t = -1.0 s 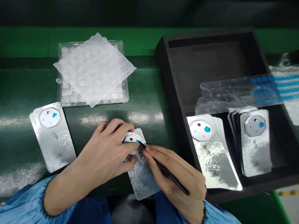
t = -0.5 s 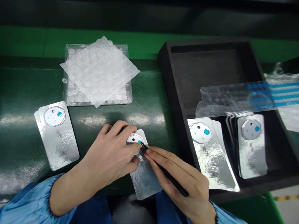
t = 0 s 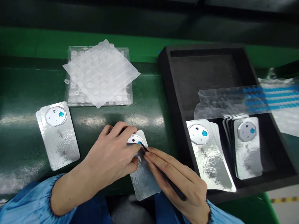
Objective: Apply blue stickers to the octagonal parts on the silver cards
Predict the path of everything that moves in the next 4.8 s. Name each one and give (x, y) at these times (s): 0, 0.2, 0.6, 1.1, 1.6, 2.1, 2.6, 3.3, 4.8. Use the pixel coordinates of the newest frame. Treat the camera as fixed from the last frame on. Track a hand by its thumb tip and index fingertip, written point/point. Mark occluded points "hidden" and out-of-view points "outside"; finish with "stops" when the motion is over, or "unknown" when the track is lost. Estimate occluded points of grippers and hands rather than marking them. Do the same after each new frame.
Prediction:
black tweezers: (163, 169) (162, 170) (162, 170) (173, 165) (169, 172) (176, 194) (178, 180) (172, 162) (171, 159)
silver card with octagonal part: (142, 166) (142, 166) (142, 166) (143, 167) (141, 168) (145, 167) (148, 163) (147, 160) (147, 161)
left hand: (132, 152)/(134, 151) (134, 152)/(135, 150) (133, 153)/(134, 149) (133, 152)/(135, 150) (135, 143)/(137, 144) (138, 141)/(137, 142) (136, 147)/(139, 144) (133, 148)/(138, 143) (133, 149)/(136, 145)
right hand: (151, 162)/(146, 156) (150, 160)/(145, 154) (151, 162)/(145, 156) (157, 153)/(156, 153) (152, 161)/(150, 162) (164, 189)/(151, 176) (166, 175)/(158, 160) (154, 157)/(159, 152) (152, 157)/(158, 149)

